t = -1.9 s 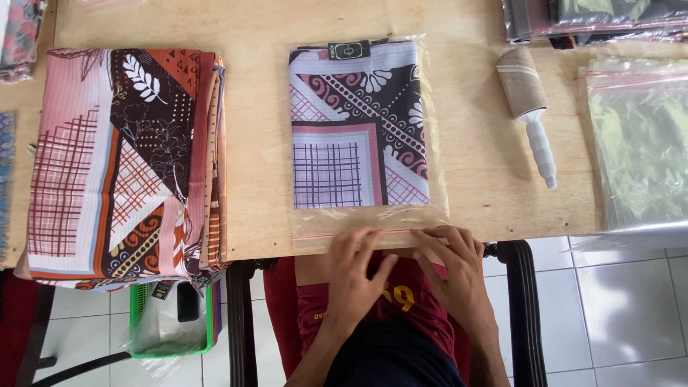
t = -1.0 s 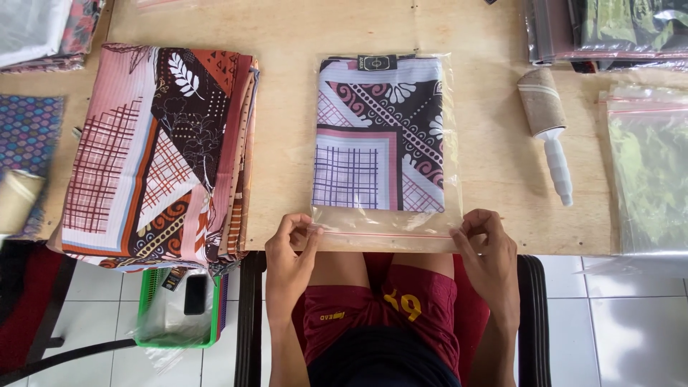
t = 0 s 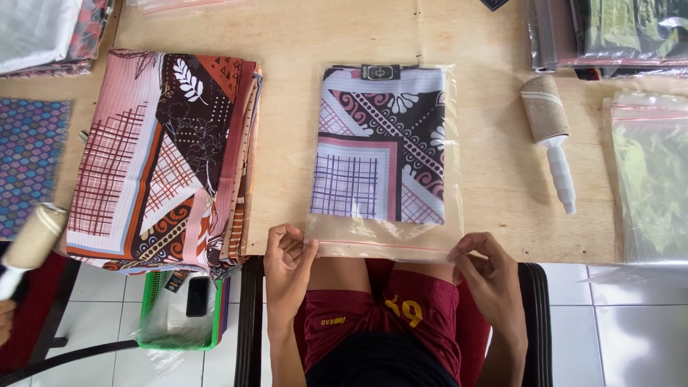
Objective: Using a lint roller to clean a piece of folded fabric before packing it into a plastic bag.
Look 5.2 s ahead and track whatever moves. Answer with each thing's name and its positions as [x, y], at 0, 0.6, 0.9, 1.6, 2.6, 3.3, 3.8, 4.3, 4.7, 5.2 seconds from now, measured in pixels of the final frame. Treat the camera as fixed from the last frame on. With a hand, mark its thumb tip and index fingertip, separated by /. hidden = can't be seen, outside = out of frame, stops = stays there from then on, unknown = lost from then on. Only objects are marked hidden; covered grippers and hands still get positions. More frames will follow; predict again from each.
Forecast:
clear zip bag with folded patterned fabric: [385, 159] [380, 186] stops
left hand: [314, 242]/[301, 238] [313, 261]/[308, 254] [311, 262]/[309, 264] [317, 262]/[313, 252] [331, 266]/[329, 260] [345, 268]/[342, 265] [359, 270]/[359, 261] [369, 272]/[368, 263] [369, 271]/[372, 265] [373, 272]/[376, 270]
right hand: [455, 255]/[456, 252] [440, 287]/[453, 285] [441, 284]/[436, 284] [434, 282]/[428, 295] [420, 280]/[413, 288] [417, 279]/[413, 288] [416, 278]/[411, 285] stops

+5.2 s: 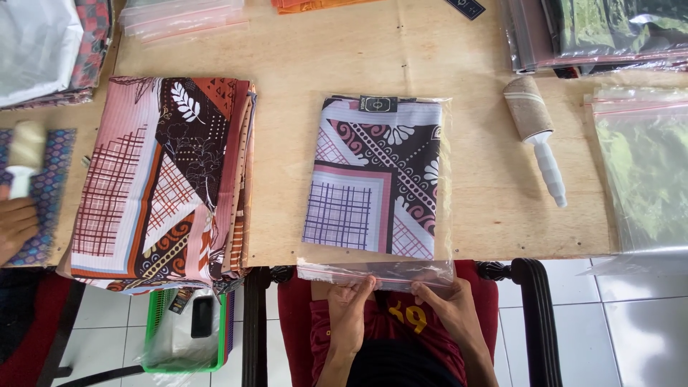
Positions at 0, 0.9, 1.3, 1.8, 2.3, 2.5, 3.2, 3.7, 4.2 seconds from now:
left hand: [373, 279]/[375, 277] [366, 277]/[367, 272] [379, 282]/[380, 276] [381, 281]/[385, 279] [382, 281]/[386, 280] [386, 282]/[387, 276] [391, 281]/[396, 283] [399, 281]/[403, 289] [399, 282]/[400, 282]
right hand: [414, 285]/[410, 288] [413, 283]/[412, 294] [413, 285]/[412, 287] [415, 283]/[414, 293] [417, 284]/[417, 292] [421, 283]/[420, 295] [428, 285]/[425, 294] [432, 286]/[424, 283] [431, 289]/[427, 296]

